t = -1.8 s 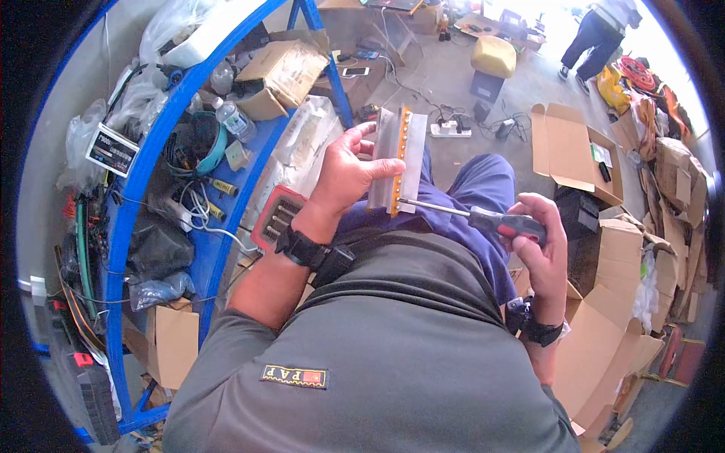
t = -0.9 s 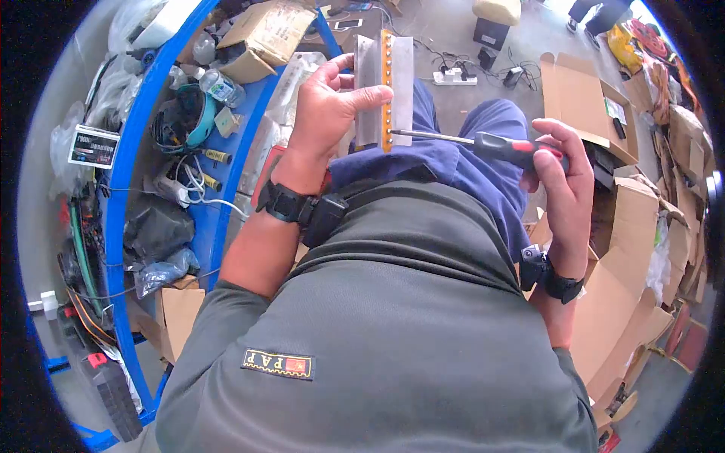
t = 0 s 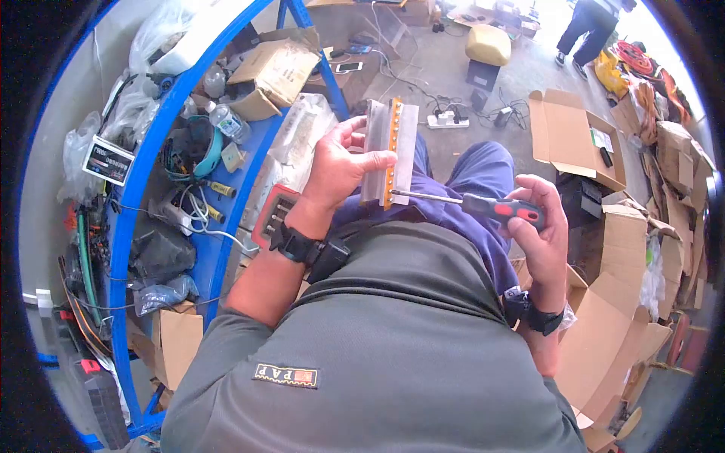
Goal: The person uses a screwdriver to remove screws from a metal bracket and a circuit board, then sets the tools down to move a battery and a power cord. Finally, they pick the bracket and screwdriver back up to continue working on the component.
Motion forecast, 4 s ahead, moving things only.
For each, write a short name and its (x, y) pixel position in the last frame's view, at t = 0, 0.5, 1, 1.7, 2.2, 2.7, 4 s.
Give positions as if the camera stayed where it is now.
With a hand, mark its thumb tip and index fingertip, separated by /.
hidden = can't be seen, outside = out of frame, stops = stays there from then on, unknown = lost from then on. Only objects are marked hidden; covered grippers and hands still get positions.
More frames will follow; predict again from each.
right hand: (518, 206)/(523, 177) (510, 217)/(514, 180) (517, 214)/(520, 181) (513, 221)/(517, 187) (509, 224)/(513, 186) stops

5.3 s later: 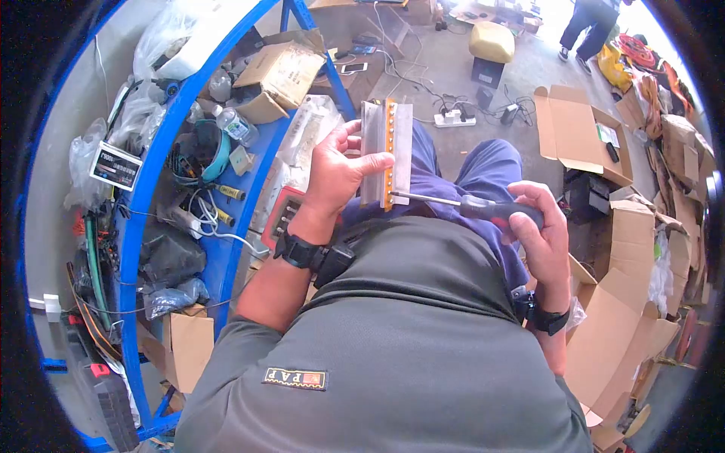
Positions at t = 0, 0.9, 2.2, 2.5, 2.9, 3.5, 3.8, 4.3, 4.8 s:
metal bracket with orange circuit strip: (386, 154) (394, 157) (400, 152) (388, 137) (387, 137) (393, 139) (393, 137) (392, 136) (388, 142)
black and red screwdriver: (468, 205) (475, 207) (481, 202) (502, 194) (490, 201) (483, 204) (480, 205) (482, 199) (475, 200)
left hand: (388, 160)/(367, 123) (396, 161)/(374, 127) (402, 157)/(381, 119) (389, 138)/(377, 115) (386, 138)/(379, 119) (391, 137)/(381, 116) (401, 140)/(384, 110) (398, 140)/(382, 112) (393, 146)/(377, 118)
right hand: (514, 221)/(514, 188) (513, 221)/(516, 190) (519, 213)/(526, 194) (543, 211)/(545, 192) (531, 217)/(533, 198) (522, 224)/(527, 202) (513, 233)/(522, 205) (528, 206)/(525, 185) (520, 225)/(520, 181)

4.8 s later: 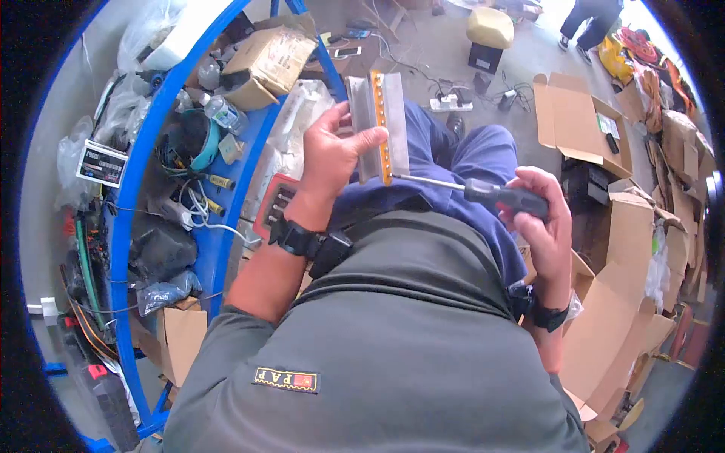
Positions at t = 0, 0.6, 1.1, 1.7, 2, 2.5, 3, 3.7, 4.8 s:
metal bracket with orange circuit strip: (378, 127) (380, 135) (388, 138) (387, 138) (386, 138) (384, 136) stops
left hand: (384, 131)/(367, 102) (384, 138)/(369, 107) (392, 148)/(373, 113) unknown
right hand: (519, 218)/(520, 171) (521, 209)/(523, 180) (522, 216)/(526, 180) (519, 219)/(518, 186) (520, 219)/(519, 184) (519, 225)/(517, 187) (515, 215)/(517, 180) (516, 212)/(521, 173) (518, 209)/(523, 172)

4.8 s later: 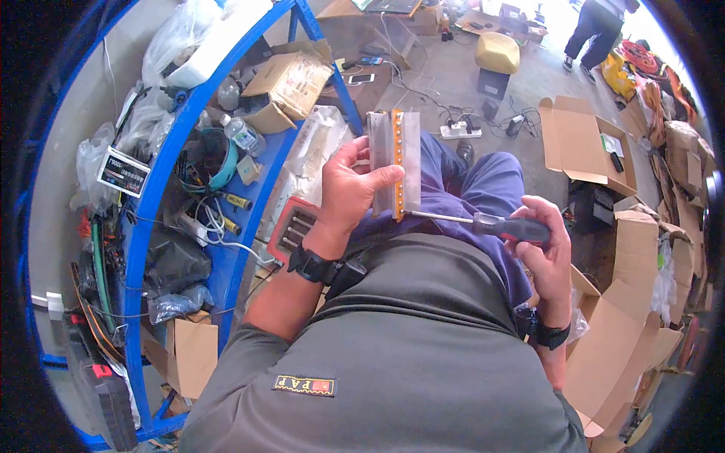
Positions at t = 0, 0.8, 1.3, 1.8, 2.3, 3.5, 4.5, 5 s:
metal bracket with orange circuit strip: (395, 163) (396, 166) (395, 167) (395, 166) (395, 165) (394, 165) (393, 164) (415, 131)
black and red screwdriver: (479, 223) (477, 227) (477, 226) (478, 224) (478, 224) (479, 225) (477, 226) (495, 176)
left hand: (400, 171)/(382, 138) (401, 173)/(381, 139) (401, 175)/(381, 142) (399, 173)/(381, 141) (399, 172)/(379, 138) (399, 171)/(379, 139) (398, 171)/(382, 140) (421, 135)/(403, 110)
right hand: (522, 232)/(526, 198) (522, 241)/(520, 210) (521, 236)/(521, 205) (524, 234)/(523, 204) (524, 237)/(523, 202) (522, 238)/(523, 203) (520, 247)/(523, 198) (537, 182)/(534, 155)

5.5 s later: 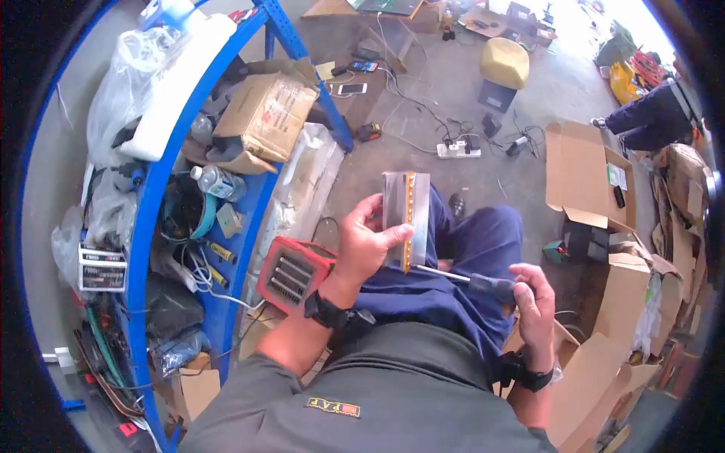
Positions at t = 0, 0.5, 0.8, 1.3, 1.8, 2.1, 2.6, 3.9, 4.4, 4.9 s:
metal bracket with orange circuit strip: (406, 221) (405, 204) (407, 207) (407, 205) (405, 207) (407, 209) (406, 206) (403, 207) (404, 209) (405, 222)
black and red screwdriver: (476, 282) (470, 248) (467, 250) (468, 248) (468, 251) (465, 256) (467, 256) (466, 254) (469, 260) (476, 282)
left hand: (411, 233)/(394, 200) (410, 209)/(396, 189) (410, 212)/(396, 193) (411, 210)/(398, 190) (410, 212)/(397, 192) (409, 215)/(396, 193) (409, 210)/(396, 191) (408, 211)/(393, 191) (406, 215)/(392, 191) (408, 226)/(395, 202)
right hand: (510, 294)/(512, 269) (504, 246)/(504, 232) (501, 251)/(499, 236) (499, 250)/(501, 231) (502, 253)/(502, 234) (498, 261)/(496, 241) (498, 259)/(499, 241) (499, 263)/(500, 242) (501, 268)/(500, 249) (506, 295)/(509, 276)

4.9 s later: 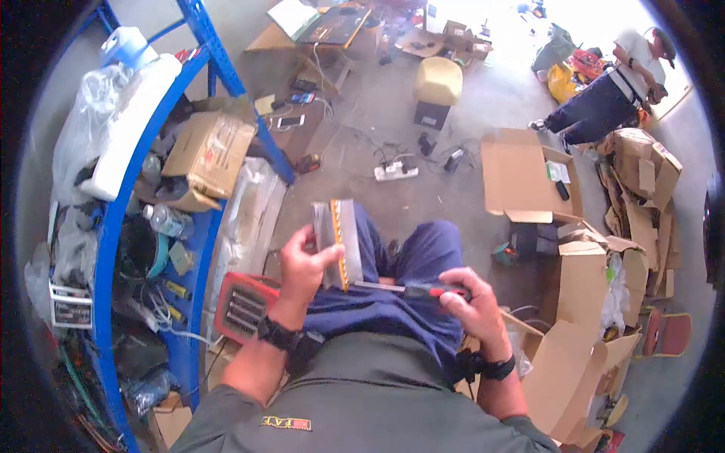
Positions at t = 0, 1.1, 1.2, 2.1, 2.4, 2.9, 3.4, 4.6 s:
metal bracket with orange circuit strip: (338, 243) (346, 287) (339, 290) (336, 297) (327, 302) (353, 302) (380, 307) (400, 313)
black and red screwdriver: (411, 291) (438, 351) (434, 352) (418, 348) (475, 297) (461, 310) (451, 291) (443, 286)
left hand: (340, 247)/(326, 227) (352, 300)/(322, 255) (345, 301)/(313, 255) (340, 309)/(313, 266) (333, 314)/(307, 270) (351, 329)/(328, 283) (370, 334)/(370, 314) (391, 333)/(404, 324)
right hand: (442, 298)/(443, 281) (472, 361)/(478, 341) (469, 361)/(476, 343) (448, 358)/(453, 340) (484, 333)/(473, 307) (437, 333)/(435, 324) (423, 319)/(420, 298) (430, 306)/(423, 280)

